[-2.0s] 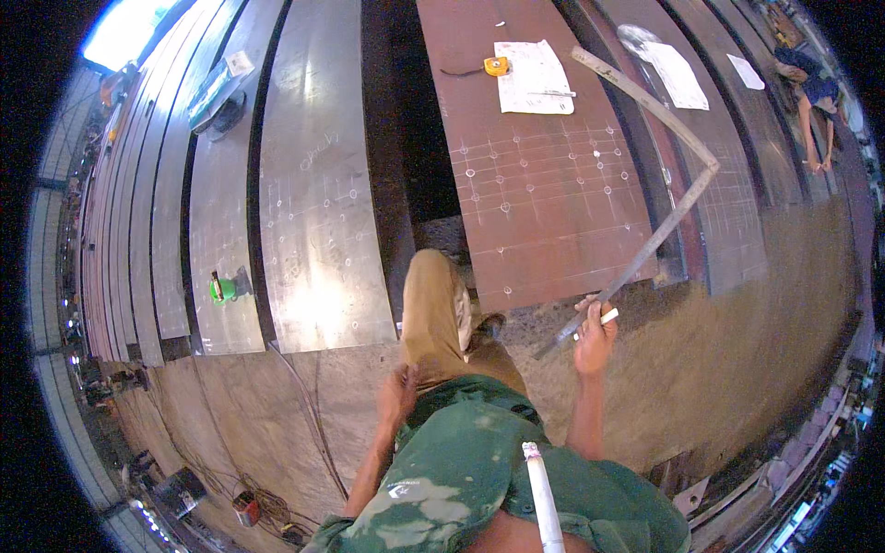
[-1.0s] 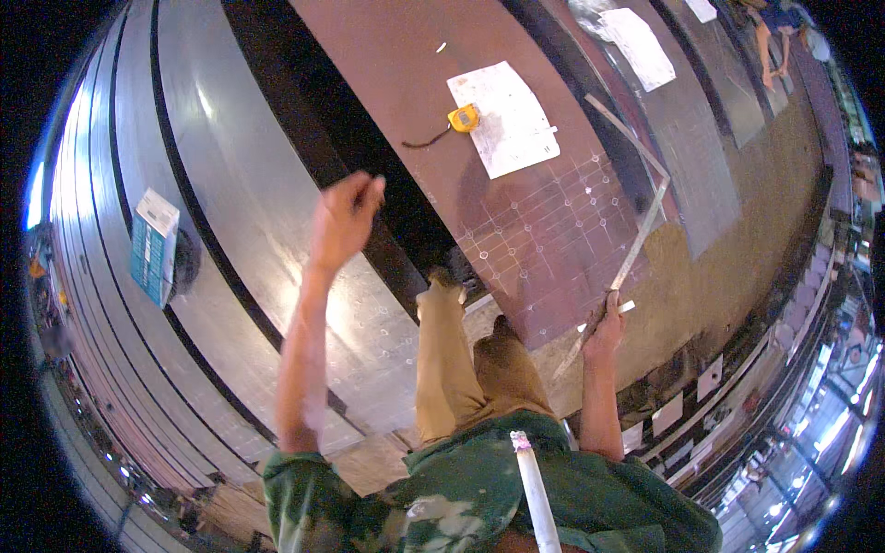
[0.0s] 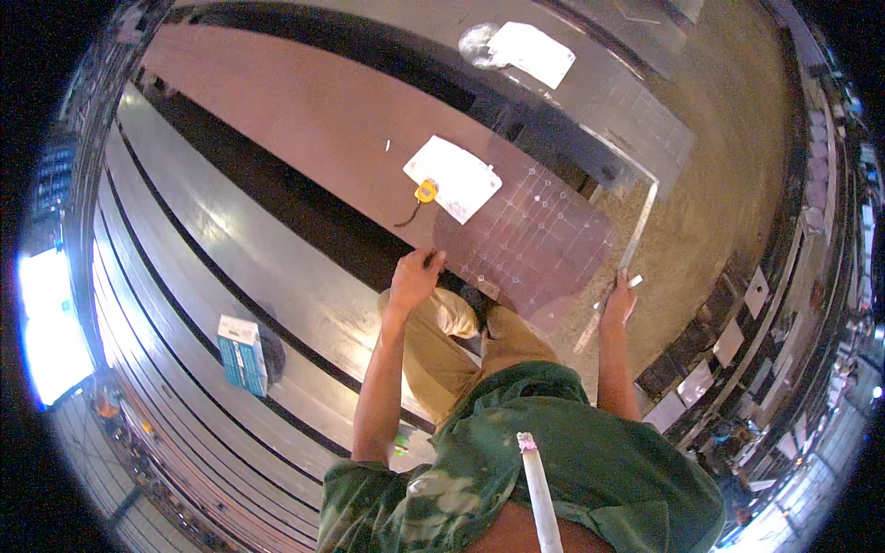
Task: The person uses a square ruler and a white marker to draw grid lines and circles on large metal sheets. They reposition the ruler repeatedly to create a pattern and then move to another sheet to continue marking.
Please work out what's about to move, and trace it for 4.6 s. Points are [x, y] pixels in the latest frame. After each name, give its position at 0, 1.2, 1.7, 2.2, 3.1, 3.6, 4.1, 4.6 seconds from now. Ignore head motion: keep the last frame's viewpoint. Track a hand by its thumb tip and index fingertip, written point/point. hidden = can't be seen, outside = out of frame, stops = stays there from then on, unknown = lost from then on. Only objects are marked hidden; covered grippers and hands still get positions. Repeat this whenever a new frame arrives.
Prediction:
metal L-shaped square ruler: [640, 225] [557, 211] [521, 200] [504, 208] [510, 217] stops
white chalk marker: [633, 281] [533, 262] [489, 262] [467, 304] stops
left hand: [440, 255]/[434, 255] [524, 132]/[519, 130] [507, 138]/[507, 137] [509, 138]/[511, 135] stops
right hand: [620, 272]/[612, 279] [527, 251]/[518, 252] [489, 260]/[490, 263] [468, 299]/[465, 303] [466, 290]/[462, 292] stops

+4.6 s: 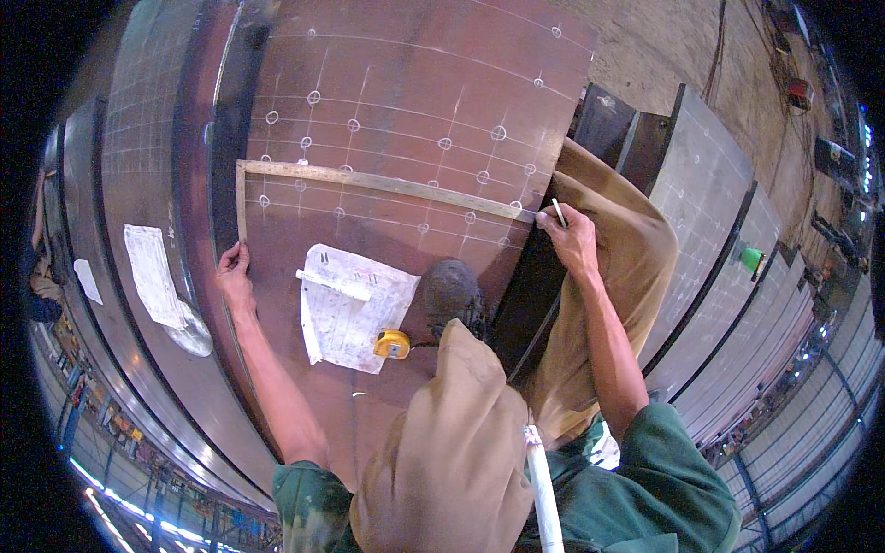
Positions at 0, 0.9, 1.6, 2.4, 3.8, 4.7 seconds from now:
metal L-shaped square ruler: [371, 181] [365, 180] [364, 181] [361, 179] [362, 179] [333, 239]
white chalk marker: [559, 212] [570, 208] [535, 216] [538, 222] [545, 227] [625, 211]
left hand: [245, 247]/[243, 242] [244, 248]/[240, 242] [243, 249]/[240, 244] [244, 247]/[241, 242] [242, 247]/[240, 241] [216, 311]/[216, 305]
right hand: [542, 217]/[547, 217] [571, 202]/[567, 199] [530, 222]/[522, 207] [532, 226]/[525, 212] [540, 232]/[531, 217] [644, 198]/[628, 204]

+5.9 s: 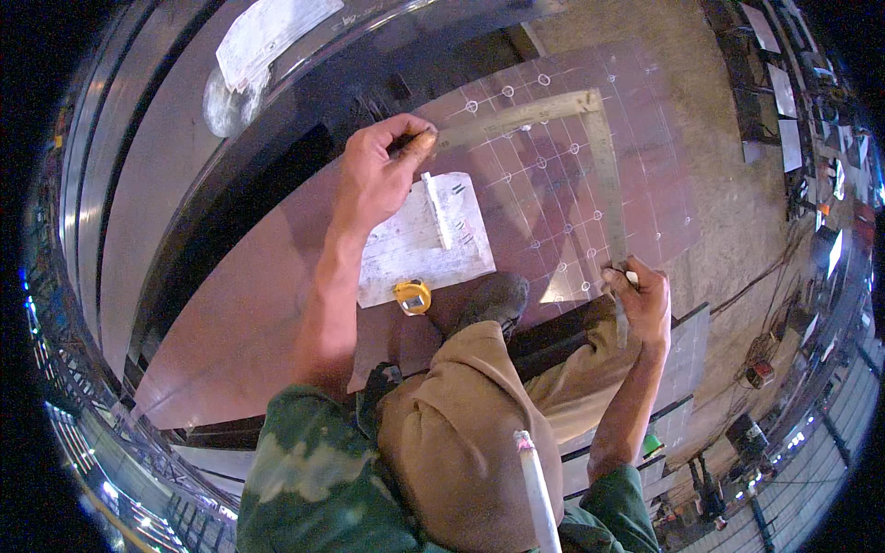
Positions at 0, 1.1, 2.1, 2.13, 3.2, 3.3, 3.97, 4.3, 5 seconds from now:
metal L-shaped square ruler: [606, 177] [751, 280] [813, 408] [816, 405] [834, 131] [836, 109] hidden hidden hidden
white chalk marker: [632, 278] [720, 322] [792, 426] [795, 424] [835, 154] [837, 130] hidden hidden hidden
lit white cigarette: [536, 492] [536, 492] [536, 492] [536, 492] [536, 492] hidden [749, 3] [721, 108] [707, 119]
left hand: [431, 141]/[429, 132] [455, 211]/[437, 195] [856, 204]/[842, 200] [850, 188]/[837, 181] unknown
right hand: [611, 273]/[614, 269] [721, 307]/[713, 302] [799, 415]/[798, 409] [802, 412]/[800, 406] [834, 146]/[831, 147] [834, 123]/[830, 124] unknown

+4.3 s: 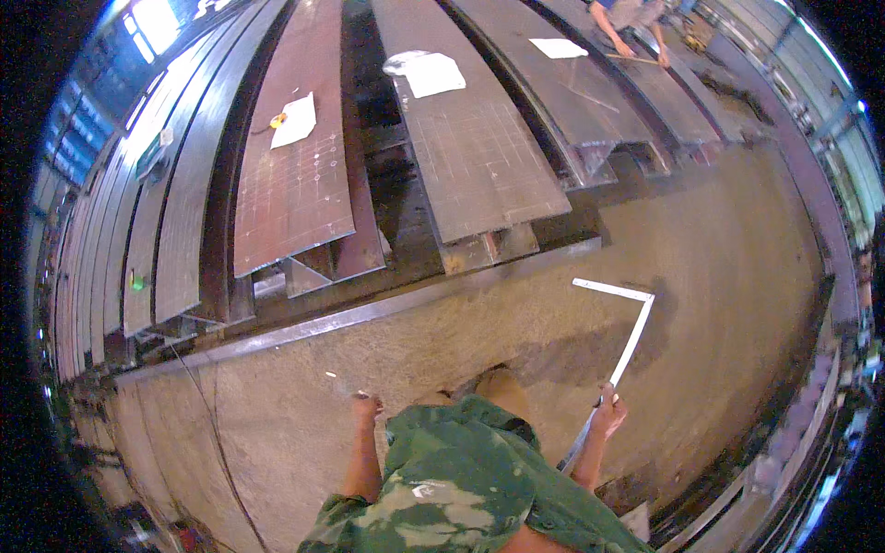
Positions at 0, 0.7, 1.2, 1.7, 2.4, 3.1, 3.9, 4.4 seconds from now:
metal L-shaped square ruler: [631, 346] [573, 187] [372, 188] [359, 171] [393, 166] [381, 165] [365, 165] [365, 114]
white chalk marker: [614, 398] [579, 242] [425, 210] [424, 200] [458, 186] [444, 196] [484, 183] [507, 165]
lit white cigarette: [359, 395] [320, 303] [267, 165] [325, 139] [313, 121] [405, 141] [379, 147] [376, 104]
left hand: [384, 392]/[380, 392] [332, 306]/[323, 310] [279, 168]/[280, 164] [328, 138]/[333, 143] [328, 124]/[323, 120] [391, 141]/[410, 148] [351, 146]/[380, 147] [356, 98]/[377, 107]
right hand: [613, 387]/[605, 396] [566, 232]/[560, 241] [407, 209]/[413, 218] [407, 199]/[413, 207] [440, 186]/[444, 192] [428, 195]/[433, 196] [471, 180]/[473, 188] [499, 165]/[501, 165]

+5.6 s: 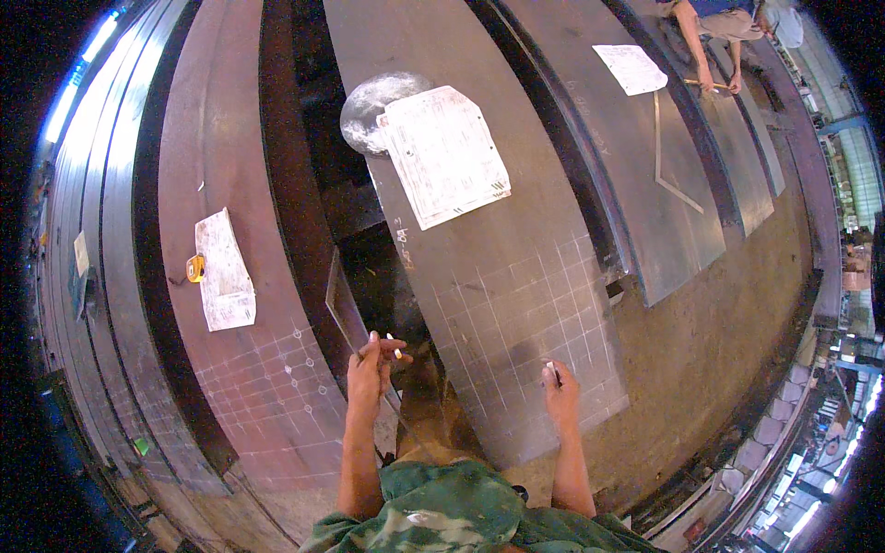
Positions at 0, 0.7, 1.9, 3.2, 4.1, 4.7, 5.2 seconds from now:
metal L-shaped square ruler: [373, 371] [379, 367] [381, 280] [350, 210] stops
white chalk marker: [550, 369] [552, 371] [567, 391] [561, 397] [552, 363] [557, 326] [592, 259]
left hand: [371, 333]/[401, 347] [380, 331]/[402, 345] [369, 241]/[378, 244] [387, 241]/[373, 233] [376, 225]/[377, 235] stops
right hand: [545, 371]/[547, 363] [551, 377]/[557, 363] [564, 398]/[570, 389] [560, 403]/[566, 395] [552, 370]/[559, 362] [556, 333]/[562, 327] [592, 264]/[598, 257]

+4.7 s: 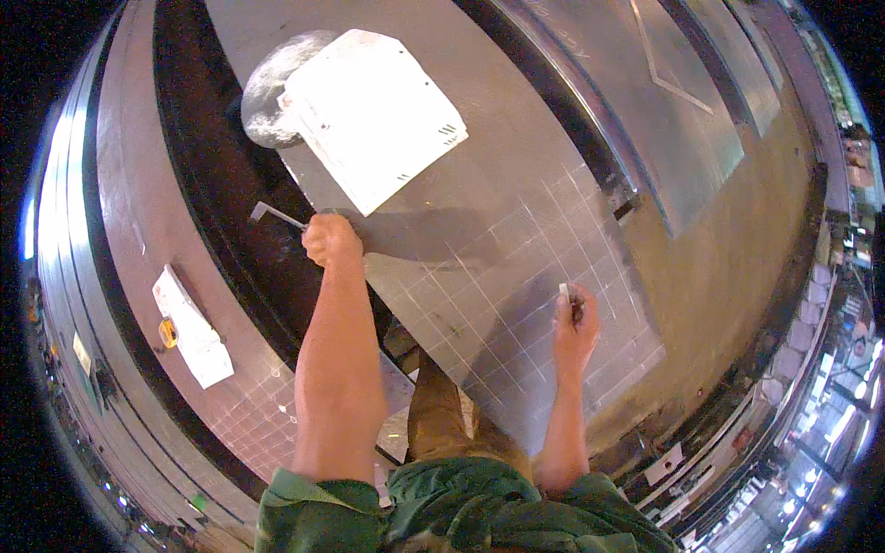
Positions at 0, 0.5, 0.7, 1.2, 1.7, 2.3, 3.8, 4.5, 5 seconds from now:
white chalk marker: [564, 290] [591, 198] [587, 183] [587, 184] [587, 184] [591, 188] [615, 312] stops
right hand: [565, 300]/[571, 290] [593, 206]/[599, 194] [589, 191]/[593, 178] [592, 189]/[595, 177] [590, 191]/[595, 180] [595, 194]/[599, 184] [617, 320]/[625, 311] stops

